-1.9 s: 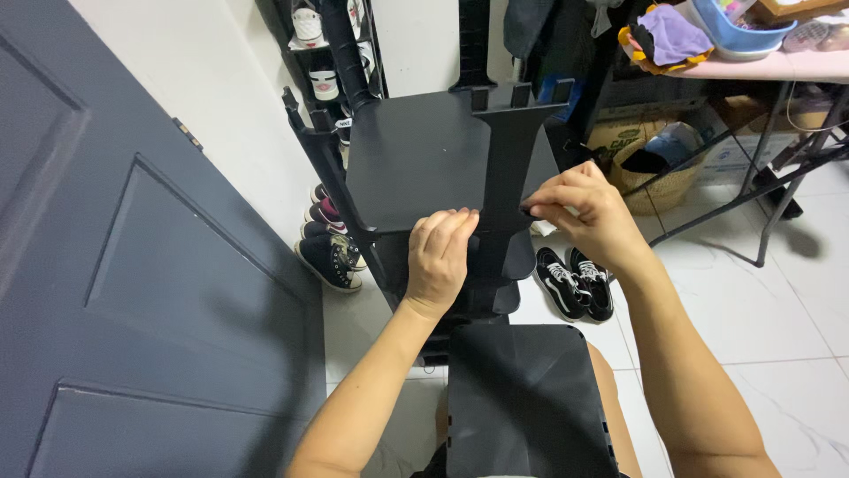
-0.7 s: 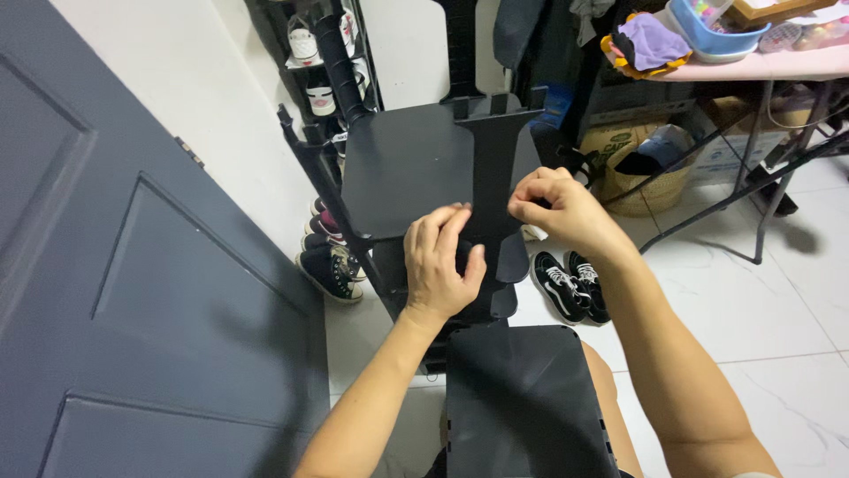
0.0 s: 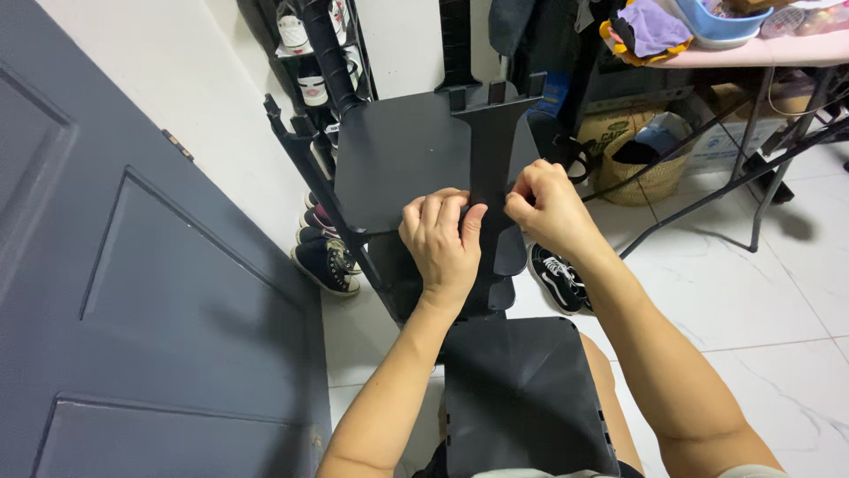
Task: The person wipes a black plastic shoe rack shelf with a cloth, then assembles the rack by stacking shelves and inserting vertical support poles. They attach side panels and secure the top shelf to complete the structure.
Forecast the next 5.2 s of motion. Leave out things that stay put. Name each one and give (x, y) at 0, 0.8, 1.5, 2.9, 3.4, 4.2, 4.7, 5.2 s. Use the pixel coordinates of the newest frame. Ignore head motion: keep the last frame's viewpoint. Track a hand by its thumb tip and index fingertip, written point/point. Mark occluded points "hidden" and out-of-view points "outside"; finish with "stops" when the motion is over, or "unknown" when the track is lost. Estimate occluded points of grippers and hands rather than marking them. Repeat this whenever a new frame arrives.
black plastic tiered shoe rack: (427, 206) (437, 215) (434, 218) (430, 226) (448, 223) (461, 215) (454, 226) (441, 233)
left hand: (486, 205)/(468, 201) (458, 243)/(455, 233) (455, 200)/(466, 236) (356, 237)/(345, 233) (351, 220)/(363, 204) (379, 210)/(364, 209) (351, 215)/(355, 214) (360, 247)/(351, 216)
right hand: (510, 203)/(522, 202) (535, 190)/(527, 244) (511, 182)/(522, 234) (516, 215)/(523, 261) (400, 217)/(406, 260) (428, 211)/(442, 254) (427, 240)/(440, 264) (541, 179)/(532, 224)

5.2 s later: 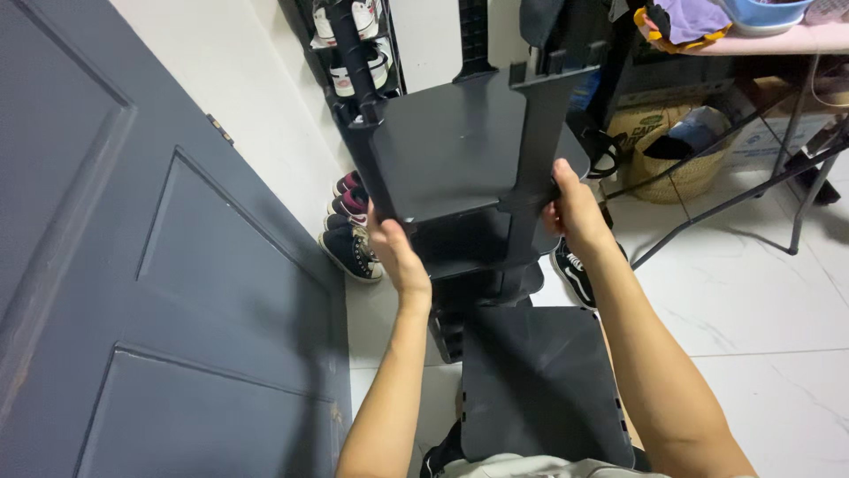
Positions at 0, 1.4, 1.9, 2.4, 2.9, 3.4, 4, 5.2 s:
black plastic tiered shoe rack: (464, 212) (423, 202) (427, 196) (421, 195) (437, 201) (435, 200) (430, 210) (418, 211)
left hand: (385, 222)/(376, 194) (416, 180)/(428, 208) (415, 182)/(422, 213) (467, 175)/(407, 182) (432, 195)/(389, 181) (367, 192)/(366, 155) (339, 182)/(328, 165) (511, 199)/(513, 176)
right hand: (568, 161)/(557, 207) (471, 171)/(480, 215) (475, 176)/(470, 207) (515, 208)/(514, 221) (560, 203)/(558, 208) (531, 174)/(523, 174) (545, 189)/(543, 207) (506, 136)/(497, 150)

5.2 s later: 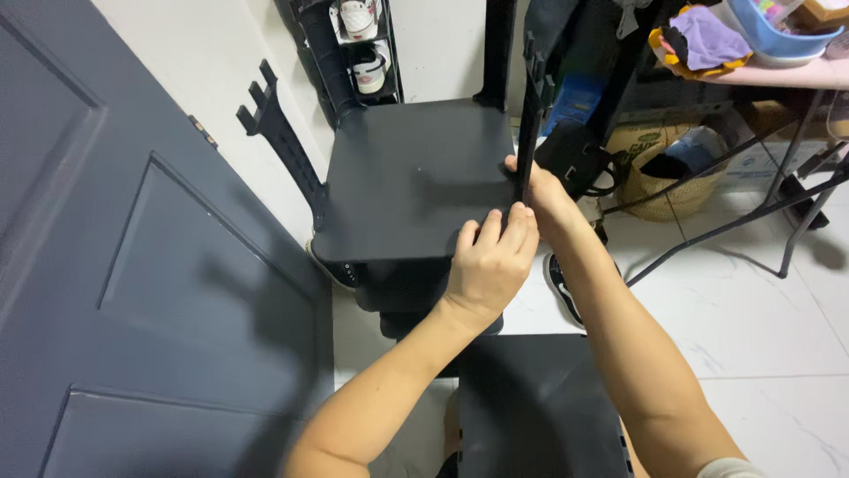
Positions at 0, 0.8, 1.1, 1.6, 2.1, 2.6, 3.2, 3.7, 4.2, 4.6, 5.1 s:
black plastic tiered shoe rack: (419, 236) (427, 230) (427, 230) (427, 230) (427, 230) (427, 230) (427, 230) (427, 230) (459, 214) (459, 219) (464, 222)
black square plastic shelf panel: (537, 409) (537, 417) (550, 398) (613, 365) (705, 328) outside outside outside outside outside outside
left hand: (523, 233)/(526, 209) (465, 375)/(444, 353) (481, 380)/(476, 366) (510, 341)/(518, 317) (517, 420)/(494, 311) (549, 292)/(507, 229) (465, 64)/outside (414, 16)/(400, 3) (398, 41)/(385, 40) (389, 41)/(372, 41) (395, 68)/(384, 67)
right hand: (515, 157)/(504, 172) (602, 401)/(618, 378) (619, 402)/(624, 382) (681, 406)/(674, 370) (826, 344)/(783, 304) outside outside outside (524, 6)/(490, 21) outside/(492, 16) outside/(488, 15)

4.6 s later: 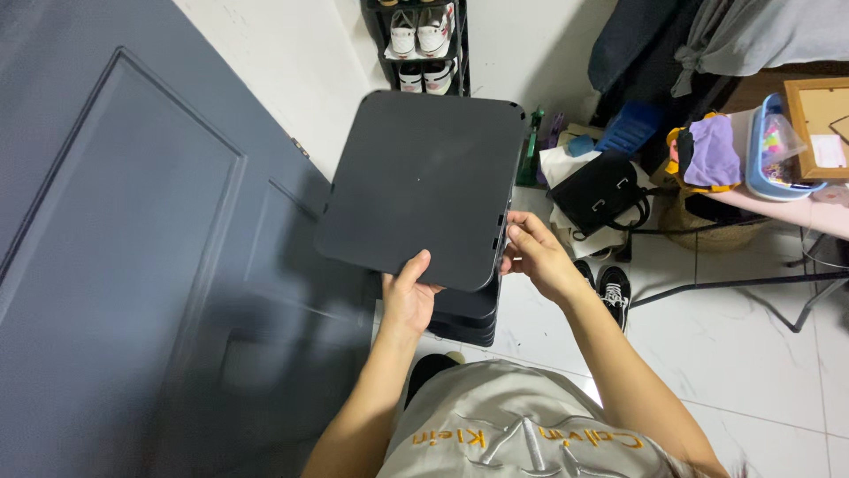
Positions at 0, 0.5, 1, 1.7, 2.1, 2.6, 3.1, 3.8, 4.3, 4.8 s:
black plastic tiered shoe rack: (462, 309) (464, 314) (464, 316) (462, 318) (460, 311) (487, 315) (436, 276) (452, 274) (459, 274) (459, 270)
black square plastic shelf panel: (421, 183) (423, 194) (425, 195) (423, 201) (453, 204) (492, 192) (500, 205) (525, 215) (544, 219) (547, 216)
left hand: (424, 255)/(417, 234) (426, 261)/(423, 244) (429, 263)/(425, 246) (386, 278)/(406, 263) (348, 238)/(370, 221) (429, 257)/(437, 239) (456, 279)/(465, 251) (470, 299)/(481, 286) (484, 300)/(495, 288) (474, 289)/(486, 286)
right hand: (513, 228)/(498, 222) (515, 226)/(495, 221) (511, 222)/(493, 227) (499, 231)/(492, 249) (538, 217)/(526, 223) (575, 166)/(569, 164) (591, 283)/(572, 288) (548, 314)/(525, 313) (566, 323)/(544, 316) (567, 332)/(542, 340)

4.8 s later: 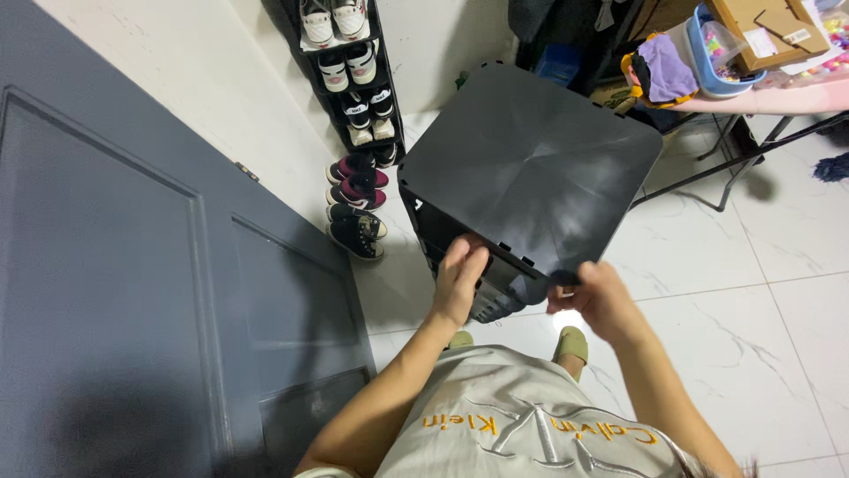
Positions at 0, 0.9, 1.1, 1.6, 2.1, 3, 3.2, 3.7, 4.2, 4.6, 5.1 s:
black plastic tiered shoe rack: (446, 242) (446, 237) (451, 234) (474, 256) (506, 242) (424, 228) stops
black square plastic shelf panel: (531, 159) (523, 156) (530, 156) (525, 152) (529, 127) (467, 127) stops
left hand: (481, 253)/(489, 247) (504, 231)/(486, 265) (486, 238)/(478, 262) (422, 199)/(398, 164) (459, 222)/(427, 190) (479, 249)/(462, 240) (473, 243)/(467, 233) (478, 242)/(473, 235) (477, 242)/(466, 245) stops
right hand: (581, 265)/(557, 281) (541, 256)/(547, 287) (539, 265)/(543, 286) (528, 304)/(525, 272) (585, 244)/(594, 221) (530, 195)/(523, 208) (529, 191)/(522, 208) (527, 197)/(519, 212) (522, 201)/(519, 215) stops

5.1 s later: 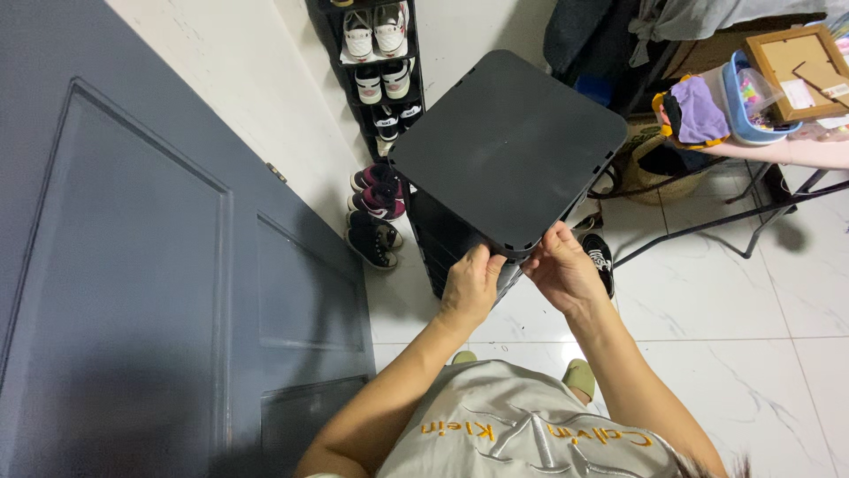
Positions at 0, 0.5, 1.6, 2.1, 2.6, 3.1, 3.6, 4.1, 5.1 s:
left hand: (502, 254)/(490, 260) (511, 266)/(494, 246) (514, 257)/(491, 246) (511, 256)/(490, 247) (509, 256)/(493, 234) stops
right hand: (552, 227)/(547, 232) (551, 228)/(543, 230) (544, 227)/(538, 232) (536, 230)/(533, 230) (538, 231)/(534, 235) (538, 232)/(534, 240) (534, 229)/(532, 231) (533, 232)/(531, 234) (528, 250)/(529, 235)

